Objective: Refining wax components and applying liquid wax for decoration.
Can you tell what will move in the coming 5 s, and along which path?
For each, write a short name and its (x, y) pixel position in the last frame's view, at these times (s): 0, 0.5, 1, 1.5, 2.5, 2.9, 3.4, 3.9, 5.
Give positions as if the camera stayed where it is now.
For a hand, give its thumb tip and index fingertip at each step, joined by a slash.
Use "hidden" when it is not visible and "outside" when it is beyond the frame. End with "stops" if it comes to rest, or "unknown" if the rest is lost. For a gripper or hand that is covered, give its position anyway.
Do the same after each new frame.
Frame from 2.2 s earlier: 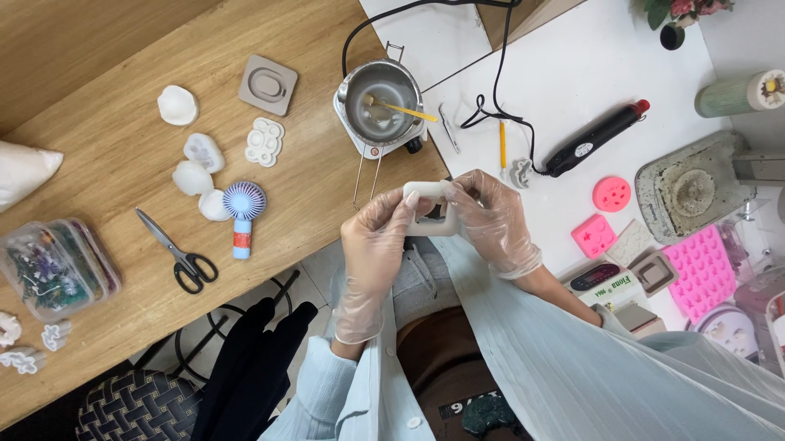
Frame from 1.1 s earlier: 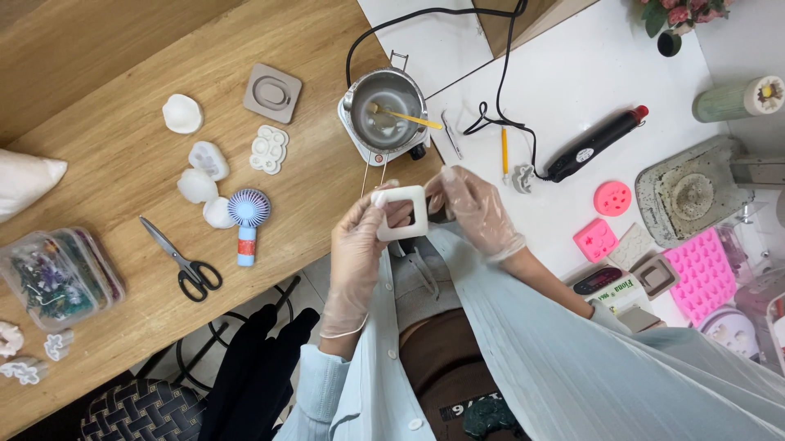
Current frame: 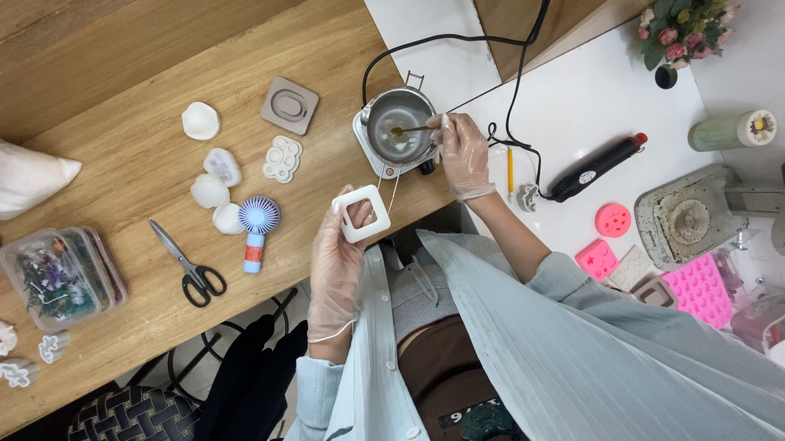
white square wax frame: (361, 213) (360, 213) (358, 207) (362, 195) (401, 164) (409, 163) (411, 160) (410, 159) (397, 156)
gold spoon: (421, 129) (421, 130) (424, 125) (424, 123) (439, 135) (440, 139) (437, 141) (434, 140) (452, 120)
left hand: (333, 205)/(349, 191) (328, 206)/(347, 191) (329, 207)/(344, 188) (344, 197)/(346, 180) (393, 177)/(379, 146) (402, 176)/(387, 141) (403, 172)/(387, 138) (401, 170)/(387, 138) (387, 169)/(374, 138)
right hand: (444, 121)/(435, 124) (445, 120)/(436, 126) (448, 122)/(440, 123) (458, 112)/(442, 120) (499, 120)/(478, 128) (494, 126)/(475, 134) (491, 132)/(475, 137) (484, 137)/(472, 143) (505, 113)/(488, 116)

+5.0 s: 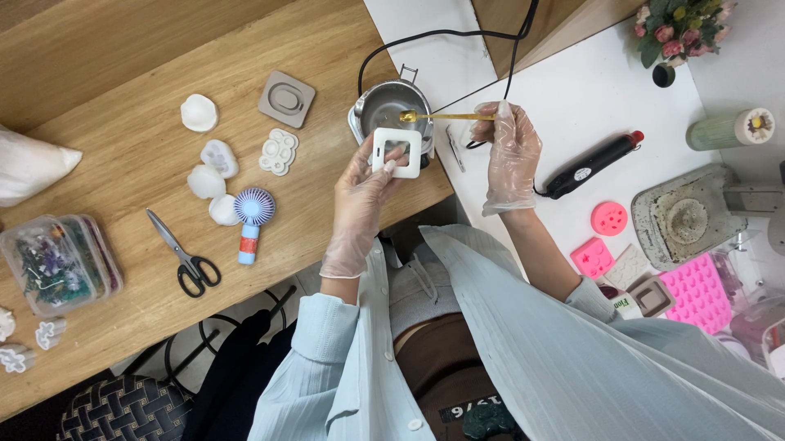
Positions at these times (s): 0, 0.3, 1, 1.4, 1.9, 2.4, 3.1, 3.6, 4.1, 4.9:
white square wax frame: (396, 153) (396, 148) (397, 122) (395, 120) (391, 121) (421, 124) (463, 177) (523, 259) (624, 369) outside
gold spoon: (449, 116) (450, 120) (426, 131) (424, 131) (424, 137) (418, 148) (409, 163) stops
left hand: (386, 165)/(374, 136) (386, 161)/(371, 130) (387, 134)/(374, 102) (387, 133)/(372, 95) (383, 131)/(371, 101) (406, 134)/(399, 98) (437, 161)/(457, 136) (493, 230)/(509, 230) (599, 347)/(609, 335) outside
right hand: (501, 108)/(484, 112) (500, 109)/(482, 116) (442, 129)/(434, 128) (435, 132)/(432, 129) (449, 140)/(453, 128) (455, 127)/(444, 122) (494, 173)/(478, 186) (559, 276)/(532, 270) (650, 401)/(619, 399) outside

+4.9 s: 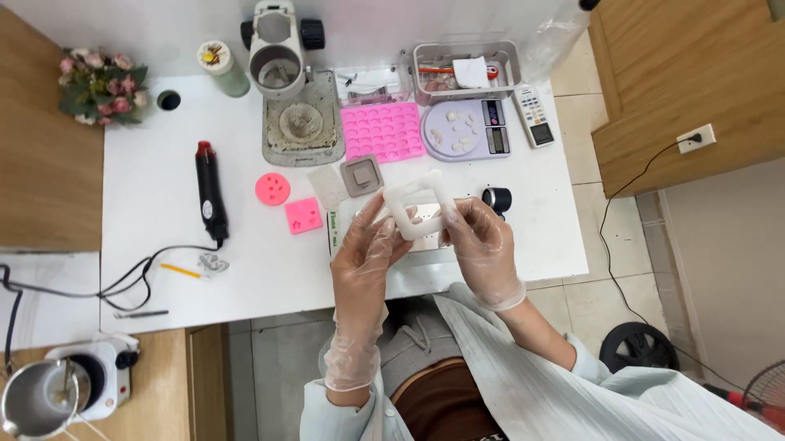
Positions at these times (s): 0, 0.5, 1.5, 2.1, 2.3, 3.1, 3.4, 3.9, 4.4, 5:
white square wax frame: (421, 206) (417, 184) (395, 182) (399, 167) (399, 162) (427, 191) (453, 209) (465, 219) (442, 228) (414, 229)
left hand: (386, 229)/(379, 196) (398, 187)/(398, 170) (368, 174)/(376, 166) (373, 169)/(372, 139) (396, 180)/(357, 123) (437, 198)/(419, 151) (463, 207)/(457, 171) (476, 221)/(469, 182) (451, 225)/(443, 196) (402, 207)/(426, 206)
right hand: (448, 211)/(441, 216) (442, 186)/(428, 199) (430, 159)/(418, 161) (408, 184)/(413, 171) (408, 174)/(419, 155) (446, 184)/(450, 151) (466, 186)/(470, 170) (478, 196)/(487, 181) (459, 228)/(468, 143) (419, 254)/(423, 174)

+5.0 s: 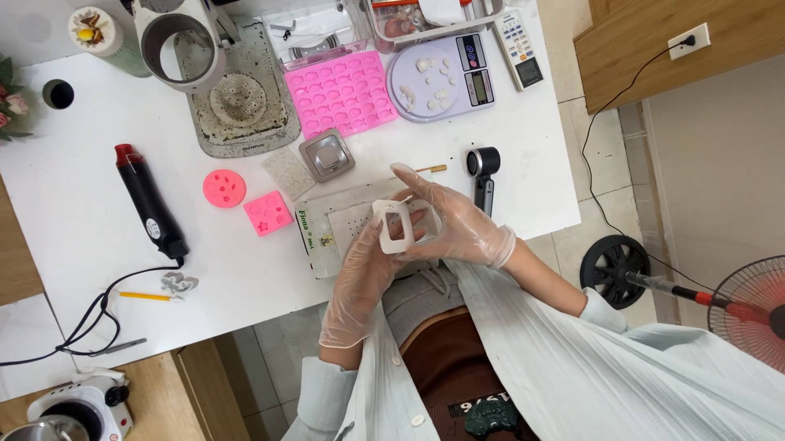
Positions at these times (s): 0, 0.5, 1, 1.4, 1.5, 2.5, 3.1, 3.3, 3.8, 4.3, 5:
white square wax frame: (394, 227) (400, 211) (394, 211) (401, 215) (407, 212) (478, 181) (402, 222) (390, 224) stops
grey square silicone mold: (326, 156) (326, 156) (326, 156) (326, 156) (326, 156) (345, 146) (386, 223) stops
left hand: (376, 216)/(405, 196) (302, 234)/(305, 220) (313, 233)/(317, 218) (300, 216)/(285, 204) (289, 205)/(274, 194) (337, 160)/(338, 141) (389, 257)/(340, 216) (373, 259)/(316, 240) (367, 269)/(305, 255) (336, 278)/(282, 293) (331, 216)/(259, 210)
right hand: (404, 259)/(395, 164) (408, 232)/(401, 169) (405, 233)/(391, 169) (410, 235)/(412, 176) (413, 232)/(420, 173) (464, 211)/(510, 141) (414, 241)/(404, 180) (404, 242)/(389, 186) (419, 186)/(420, 137) (407, 96)/(392, 79) (406, 81)/(399, 65)

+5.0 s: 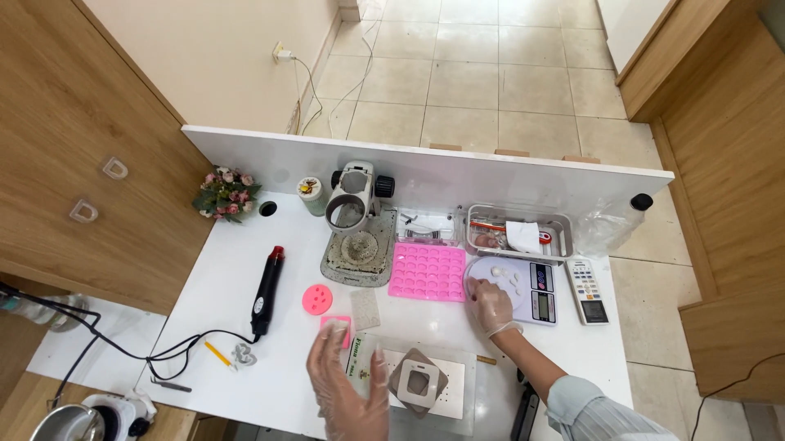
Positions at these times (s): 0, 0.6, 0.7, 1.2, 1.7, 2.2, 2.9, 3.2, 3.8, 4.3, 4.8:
small white wax piece: hidden (475, 325) (476, 327) (465, 322) (451, 317) (433, 309) (451, 316) (462, 323) (466, 327) (461, 318) (448, 313)
wooden-handled awl: (483, 359) (483, 359) (483, 359) (483, 359) (483, 359) (483, 336) (553, 308) (531, 323) (525, 330) (513, 323) (499, 326)
left hand: (376, 354)/(335, 328) (446, 307)/(449, 294) (456, 303)/(462, 292) (510, 397)/(529, 370) unknown
right hand: (473, 294)/(470, 282) (474, 331)/(479, 301) (475, 337)/(482, 306) (586, 324)/(596, 303) (504, 342)/(508, 325) (490, 347)/(495, 345) (592, 329)/(598, 321) (582, 365)/(584, 358) (554, 364)/(563, 358) (529, 355)/(541, 347) (515, 352)/(519, 335)

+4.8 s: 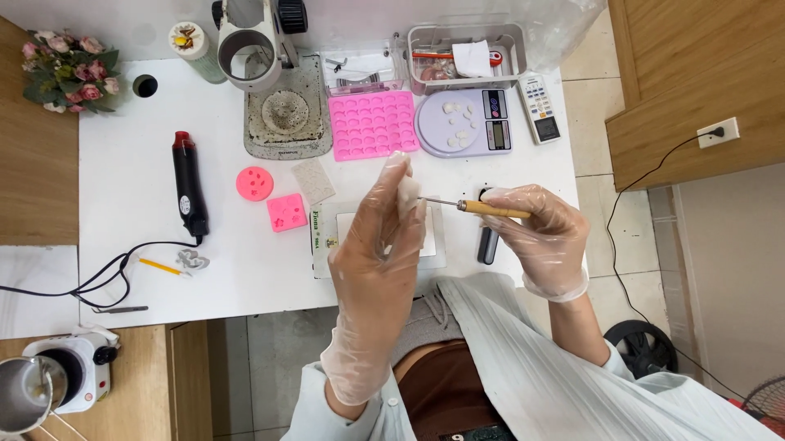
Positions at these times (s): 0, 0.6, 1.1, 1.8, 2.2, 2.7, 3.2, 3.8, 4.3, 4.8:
small white wax piece: (407, 194) (415, 200) (414, 206) (413, 203) (412, 206) (399, 229) (372, 269) (325, 316) (303, 339) (317, 350)
wooden-handled awl: (476, 207) (486, 210) (511, 216) (532, 197) (494, 200) (470, 219) (364, 377) outside outside hidden
left hand: (419, 211)/(397, 162) (420, 214)/(406, 169) (421, 217)/(420, 189) (419, 208)/(423, 193) (417, 208)/(421, 194) (408, 232)/(411, 220) (378, 274)/(384, 253) (330, 321)/(339, 296) (310, 344)/(317, 320) (323, 361)/(326, 331)
right hand: (487, 219)/(491, 200) (488, 219)/(496, 199) (486, 230)/(492, 214) (481, 236)/(494, 216) (479, 243)/(491, 225) (472, 264)/(480, 250) (468, 290)/(455, 282) (426, 345)/(418, 331) (407, 356)/(398, 338) (420, 360)/(405, 342)

